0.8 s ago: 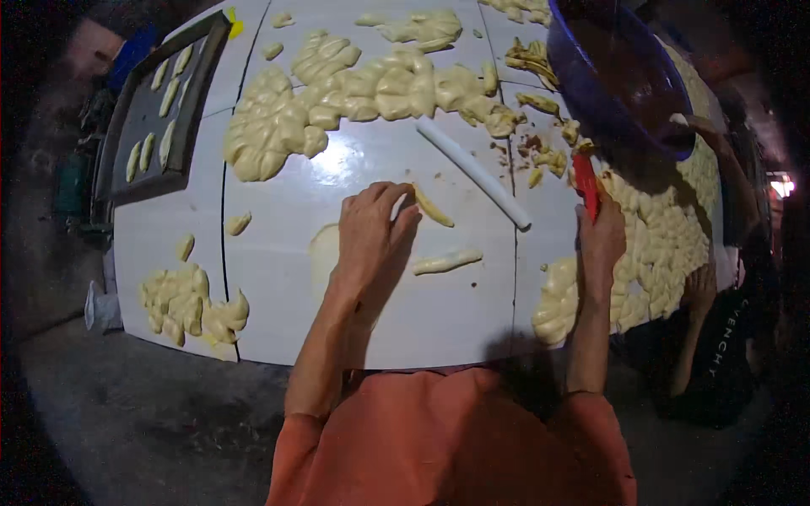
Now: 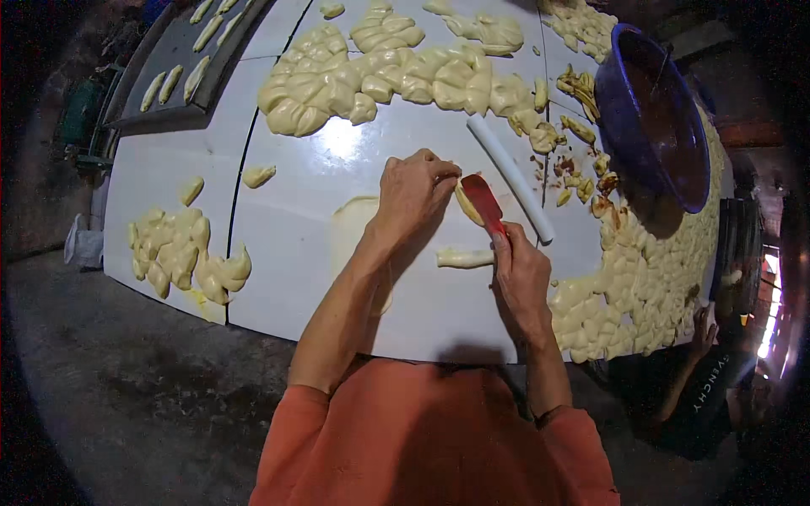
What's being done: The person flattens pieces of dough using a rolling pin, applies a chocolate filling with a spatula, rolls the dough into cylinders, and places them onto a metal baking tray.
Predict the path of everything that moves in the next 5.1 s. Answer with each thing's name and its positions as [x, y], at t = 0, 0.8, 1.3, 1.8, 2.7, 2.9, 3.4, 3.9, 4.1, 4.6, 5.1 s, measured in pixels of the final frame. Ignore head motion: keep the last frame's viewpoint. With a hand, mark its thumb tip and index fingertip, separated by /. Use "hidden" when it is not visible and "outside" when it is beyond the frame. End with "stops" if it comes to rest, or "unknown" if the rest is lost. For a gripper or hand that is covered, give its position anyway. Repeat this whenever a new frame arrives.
red spatula: [489, 213] [485, 213] [491, 212] [495, 210] [492, 219] [492, 223] [586, 199] [575, 212] stops
flattened dough with chocolate filling: [354, 243] [354, 243] [354, 243] [354, 243] [354, 243] [354, 243] [354, 243] [354, 243] [354, 243] [354, 243] [360, 259]
long banana slice: [466, 202] [465, 202] [467, 202] [469, 197] [467, 198] [471, 201] [470, 206] [445, 209] [434, 205] [415, 220] [372, 280]
left hand: [453, 180]/[455, 175] [452, 184]/[455, 179] [455, 183]/[456, 176] [455, 185]/[457, 176] [457, 194]/[459, 186] [458, 195]/[458, 189] [466, 208]/[453, 208] [425, 209]/[426, 200] [369, 220]/[369, 200] [338, 309]/[335, 295] [355, 308]/[355, 298]
right hand: [498, 235]/[500, 228] [494, 232]/[497, 229] [500, 233]/[503, 226] [504, 235]/[507, 227] [494, 240]/[499, 240] [503, 243]/[506, 238] [572, 222]/[581, 212] [476, 232]/[480, 212] [442, 217]/[448, 206] [421, 236]/[428, 226] [386, 309]/[387, 293]

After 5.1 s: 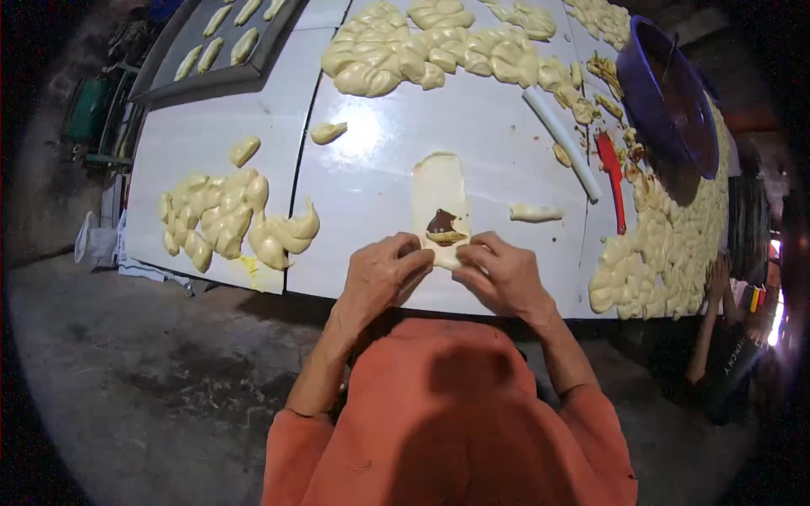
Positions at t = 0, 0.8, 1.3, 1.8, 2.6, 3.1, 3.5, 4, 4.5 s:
flattened dough with chocolate filling: [440, 211] [438, 199] [440, 199] [439, 196] [436, 188] [440, 188] [439, 183] [441, 169] [436, 158]
left hand: [426, 267]/[427, 256] [424, 247]/[429, 231] [427, 223]/[420, 215] [414, 226]/[416, 212] [420, 216]/[422, 187] [429, 219]/[423, 171] [420, 206]/[423, 189] [417, 190]/[422, 171] [415, 168]/[415, 147]
right hand: [459, 265]/[460, 249] [459, 245]/[460, 226] [459, 217]/[466, 208] [460, 216]/[460, 203] [453, 214]/[453, 183] [455, 220]/[452, 177] [459, 208]/[456, 187] [458, 189]/[456, 167] [456, 164]/[453, 144]

